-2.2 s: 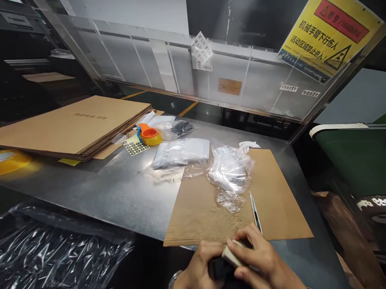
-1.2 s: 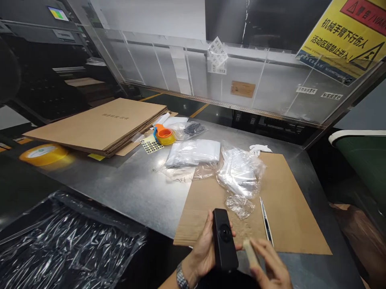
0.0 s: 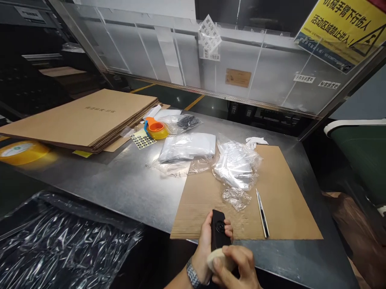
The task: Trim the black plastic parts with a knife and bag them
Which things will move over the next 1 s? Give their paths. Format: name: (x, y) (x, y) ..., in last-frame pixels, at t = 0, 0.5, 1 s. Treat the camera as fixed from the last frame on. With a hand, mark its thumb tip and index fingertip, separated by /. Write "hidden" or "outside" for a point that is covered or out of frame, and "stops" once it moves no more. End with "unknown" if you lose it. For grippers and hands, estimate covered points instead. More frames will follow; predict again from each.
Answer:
black plastic housing: (220, 234) (226, 237) (232, 248)
beige wedge-shaped block: (218, 258) (272, 205) (277, 209)
left hand: (217, 210)/(223, 219) (235, 236)/(224, 209) (239, 264)/(231, 224)
right hand: (221, 271)/(216, 263) (270, 204)/(272, 199) (243, 242)/(237, 237)

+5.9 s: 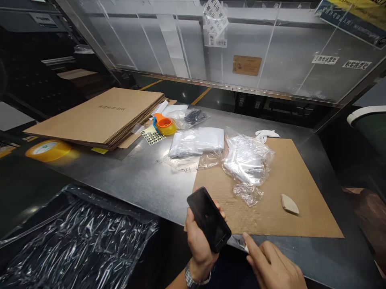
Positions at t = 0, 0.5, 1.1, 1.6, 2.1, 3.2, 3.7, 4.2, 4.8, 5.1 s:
black plastic housing: (209, 219) (210, 222) (215, 221) (219, 223) hidden (243, 256) (245, 256) (238, 241) (244, 258) (245, 257)
utility knife: (245, 248) (244, 252) (246, 251) (248, 252) (245, 279) (255, 226) (271, 212) (259, 234) (275, 229) (273, 228)
left hand: (192, 207)/(201, 189) (194, 209)/(198, 190) (200, 206)/(206, 190) (208, 203)/(213, 190) unknown
right hand: (254, 256)/(246, 236) (251, 258)/(245, 240) (254, 255)/(247, 239) (256, 257)/(252, 256) (246, 268)/outside (244, 238)/(249, 231) (258, 213)/(264, 226) (243, 241)/(246, 226) (261, 218)/(255, 228) (259, 220)/(264, 237)

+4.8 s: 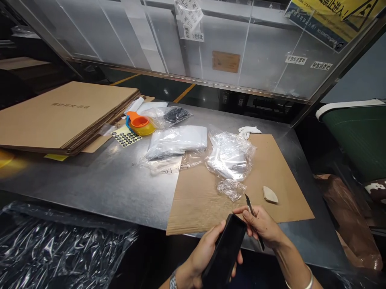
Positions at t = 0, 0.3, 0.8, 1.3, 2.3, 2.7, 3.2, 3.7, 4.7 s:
black plastic housing: (226, 251) (227, 250) (230, 217) (226, 242) (229, 245) (229, 245) stops
utility knife: (254, 219) (249, 220) (260, 232) (243, 229) (234, 236) (235, 236) (235, 236) (235, 234) (232, 235)
left hand: (223, 219)/(244, 248) (225, 218)/(246, 250) (208, 203)/(222, 211) (216, 223)/(214, 204) (222, 230)/(215, 214) (221, 231)/(214, 214) (220, 232)/(214, 215) (220, 232)/(213, 215) (223, 236)/(217, 218)
right hand: (240, 211)/(237, 221) (239, 213)/(245, 228) (247, 228)/(245, 221) (254, 236)/(239, 223) (242, 239)/(235, 237) (242, 240)/(235, 238) (241, 242)/(235, 236) (241, 238)/(235, 235) (238, 240)/(232, 232)

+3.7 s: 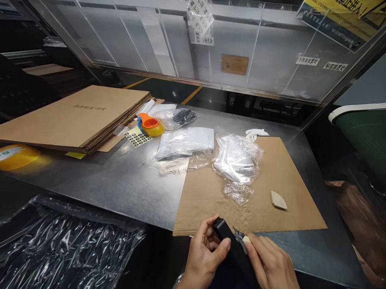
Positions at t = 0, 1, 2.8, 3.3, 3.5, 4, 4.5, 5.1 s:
black plastic housing: (234, 253) (234, 256) (217, 212) (225, 218) stops
utility knife: (245, 242) (243, 243) (245, 204) (254, 230) stops
left hand: (228, 238)/(220, 219) (231, 242)/(224, 222) (215, 218)/(213, 229) unknown
right hand: (249, 246)/(242, 241) (247, 248)/(240, 238) (250, 200)/(249, 202) (238, 178)/(239, 177) (237, 174)/(239, 172) (237, 170)/(238, 168) (234, 165)/(235, 161) (232, 163)/(234, 159)

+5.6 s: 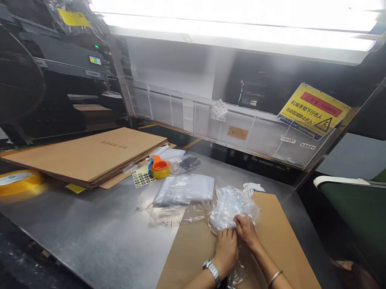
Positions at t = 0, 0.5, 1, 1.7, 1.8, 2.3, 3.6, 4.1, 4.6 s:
small clear plastic bag: hidden (238, 229) (237, 234) (235, 237) (237, 236) (237, 232) (213, 288) (164, 219) (188, 264)
left hand: (237, 246)/(237, 233) (236, 229)/(233, 222) (239, 233)/(240, 236) (234, 251)/(244, 245) (233, 251)/(243, 246) (235, 242)/(239, 239) (205, 278)/(210, 278) (173, 230)/(174, 233) (192, 271)/(195, 276)
right hand: (231, 220)/(232, 218) (241, 229)/(238, 235) (240, 231)/(238, 229) (233, 236)/(233, 234) (233, 236)/(233, 234) (237, 224)/(237, 222) outside unknown

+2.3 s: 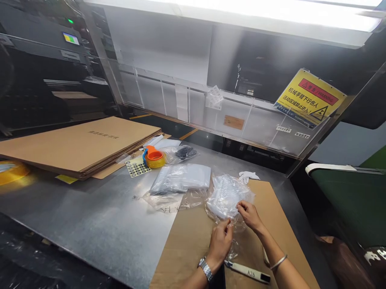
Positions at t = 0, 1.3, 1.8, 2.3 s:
black plastic housing: (218, 277) (217, 283) outside outside
small clear plastic bag: (233, 215) (210, 262) (161, 205) (186, 244)
left hand: (230, 224)/(234, 222) (203, 254)/(207, 255) (170, 215)/(172, 217) (191, 250)/(193, 254)
right hand: (232, 208)/(233, 207) outside unknown

